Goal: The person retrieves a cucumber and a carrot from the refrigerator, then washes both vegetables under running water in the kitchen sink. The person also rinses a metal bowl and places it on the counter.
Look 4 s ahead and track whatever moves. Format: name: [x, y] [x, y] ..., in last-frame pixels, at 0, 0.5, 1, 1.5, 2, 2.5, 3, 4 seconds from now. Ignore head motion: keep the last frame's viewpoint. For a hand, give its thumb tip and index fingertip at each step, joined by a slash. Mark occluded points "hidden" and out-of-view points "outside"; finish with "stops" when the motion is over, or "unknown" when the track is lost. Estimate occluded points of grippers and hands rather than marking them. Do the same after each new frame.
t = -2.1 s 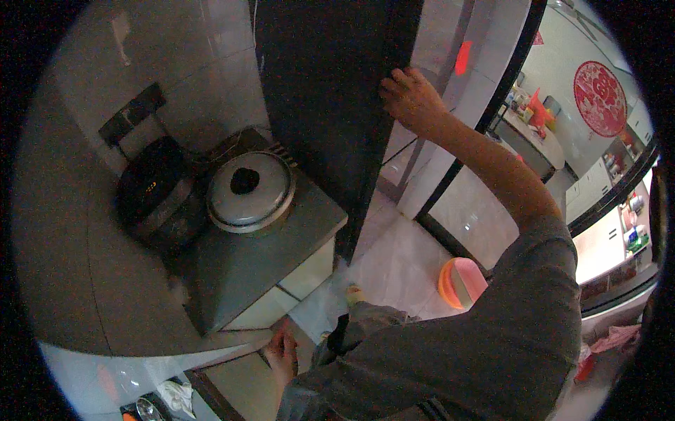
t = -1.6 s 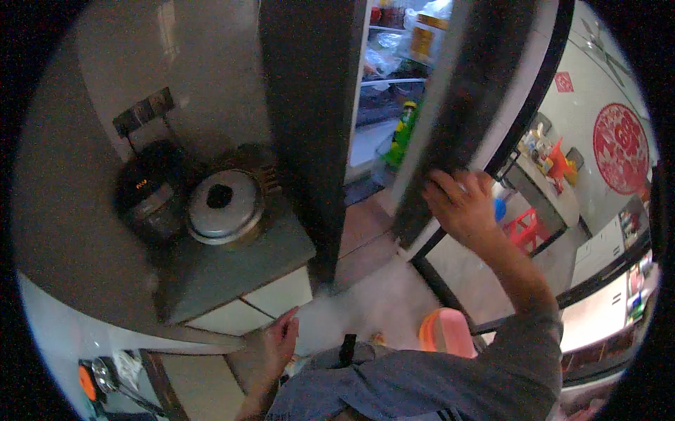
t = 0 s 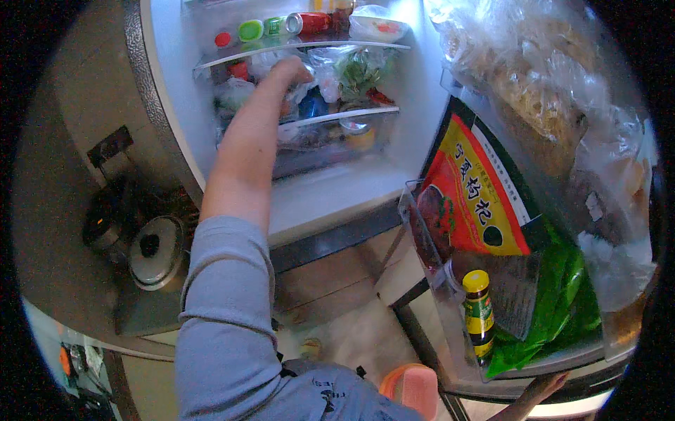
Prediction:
dark refrigerator door: [533, 210] [531, 208] [536, 213] [544, 255] [530, 319] [471, 386] hidden hidden
green cucumber: hidden hidden [242, 133] [233, 356] hidden hidden hidden hidden
clear plastic bag: [276, 63] [289, 69] [242, 135] [227, 376] hidden hidden hidden hidden
left hand: [307, 82]/[298, 75] [291, 60]/[291, 61] [226, 140]/[235, 129] outside/[202, 404] unknown
right hand: [564, 369]/[569, 364] [563, 368]/[569, 361] [562, 354]/[564, 344] [490, 409]/[539, 390] [436, 363]/[520, 342] [420, 361]/[523, 328] unknown

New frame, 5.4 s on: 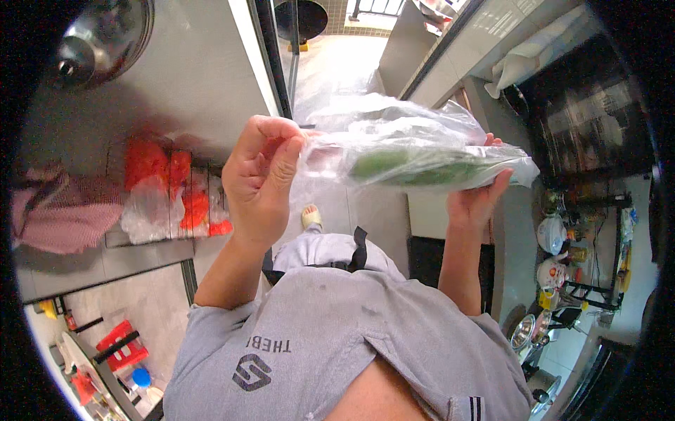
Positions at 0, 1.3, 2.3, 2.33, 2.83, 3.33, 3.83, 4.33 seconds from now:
green cucumber: [435, 168] [481, 88] [465, 55] [463, 59] [441, 76] [427, 116] [435, 96] [419, 77]
clear plastic bag: [411, 145] [467, 90] [448, 50] [446, 51] [429, 51] [434, 75] [434, 85] [416, 77]
left hand: [298, 139]/[296, 132] [458, 108]/[441, 92] [407, 76]/[409, 80] [405, 74]/[409, 78] [383, 38]/[384, 42] [383, 30]/[377, 28] [424, 73]/[424, 55] [394, 105]/[390, 97]
right hand: [512, 172]/[497, 141] [530, 78]/[506, 43] [514, 51]/[472, 24] [508, 50]/[469, 29] [493, 64]/[470, 45] [484, 74]/[467, 57] [481, 80]/[463, 63] [478, 74]/[466, 65]

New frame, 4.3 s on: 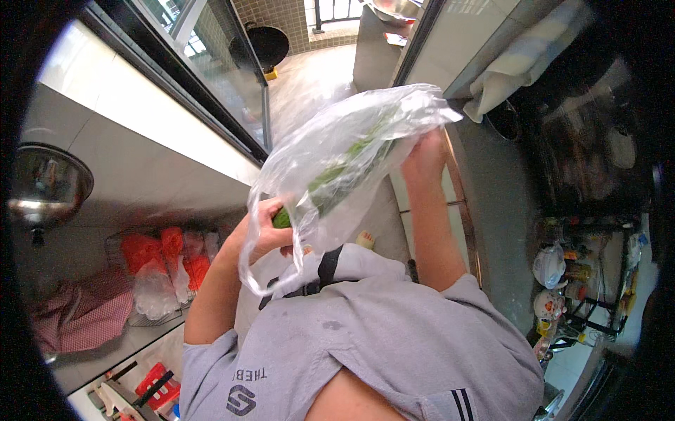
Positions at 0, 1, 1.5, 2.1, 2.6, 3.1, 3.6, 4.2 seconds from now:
green cucumber: [340, 174] [194, 328] [193, 293] [391, 202] [494, 211] [504, 221] hidden hidden
clear plastic bag: [343, 163] [161, 263] [179, 272] hidden hidden hidden hidden hidden
left hand: [306, 234]/[308, 211] [233, 374]/[225, 361] [216, 340]/[208, 329] [352, 248]/[351, 199] [301, 181]/[298, 167] [291, 114]/[291, 111] [260, 56]/[262, 55] outside/[304, 1]
right hand: [435, 117]/[418, 106] [156, 277]/[146, 269] [184, 266]/[185, 264] [397, 202]/[394, 202] [497, 204]/[513, 215] [497, 232]/[510, 228] [369, 56]/[374, 59] outside

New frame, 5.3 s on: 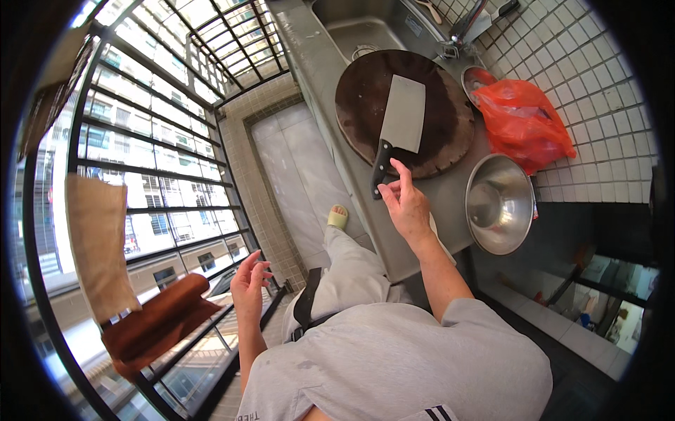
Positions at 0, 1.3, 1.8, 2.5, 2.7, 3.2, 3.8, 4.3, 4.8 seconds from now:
cleaver with black handle: [401, 124] [418, 131] [429, 114] stops
left hand: [260, 264]/[259, 252] [310, 35]/[315, 35] [310, 46]/[313, 37] [295, 17]/[303, 11] [293, 22]/[301, 16] [293, 21]/[300, 19] [293, 23]/[298, 22] [295, 18]/[300, 19] [318, 17]/[325, 18]
right hand: [381, 190]/[394, 164] [398, 168]/[414, 170] [439, 107]/[449, 95] [401, 81]/[407, 84] [386, 69]/[388, 63] [360, 75]/[359, 80] [367, 66]/[366, 68] [408, 32]/[414, 30] [520, 117]/[534, 131]

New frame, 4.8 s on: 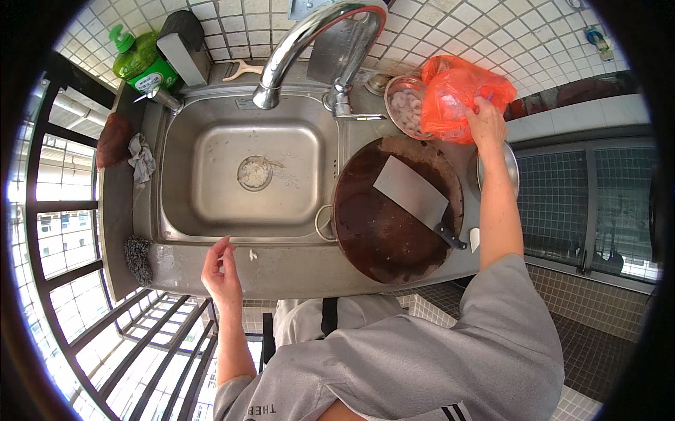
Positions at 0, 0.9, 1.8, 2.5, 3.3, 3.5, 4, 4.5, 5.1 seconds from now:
left hand: [226, 249]/[227, 239] [443, 89]/[443, 88] [410, 124]/[393, 99] [206, 269]/[194, 255] [206, 269]/[196, 255] [205, 269]/[196, 256] [205, 269]/[196, 256] [204, 269]/[197, 256] [201, 264]/[196, 253]
right hand: [464, 107]/[478, 104] [466, 112]/[465, 104] [405, 185]/[407, 178] [272, 185]/[273, 183] [273, 187]/[275, 187] [274, 187]/[275, 185] [272, 185]/[272, 184] [270, 179]/[268, 177] [262, 186]/[259, 183]

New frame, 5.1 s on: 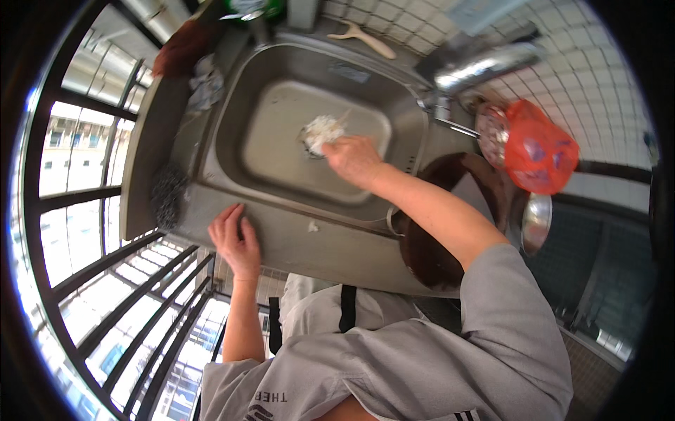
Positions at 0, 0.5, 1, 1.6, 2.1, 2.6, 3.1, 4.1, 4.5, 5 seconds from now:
metal sink strainer: [323, 134] [495, 189] [570, 199] [543, 140] [537, 133] [524, 148] [537, 157] [568, 181] [533, 215] [325, 127]
left hand: [244, 221]/[242, 208] [326, 197]/[332, 183] [522, 167]/[533, 146] [545, 142]/[544, 135] [545, 139]/[542, 132] [556, 142]/[552, 135] [581, 124]/[573, 122] [569, 138]/[559, 123] [478, 153]/[473, 130] [243, 218]/[241, 207]
right hand: [337, 157]/[335, 153] [456, 209]/[463, 204] [544, 209]/[550, 210] [540, 127]/[538, 134] [538, 132]/[538, 135] [526, 137]/[521, 144] [540, 138]/[535, 147] [558, 181]/[559, 180] [508, 214]/[518, 208] [332, 135]/[333, 127]

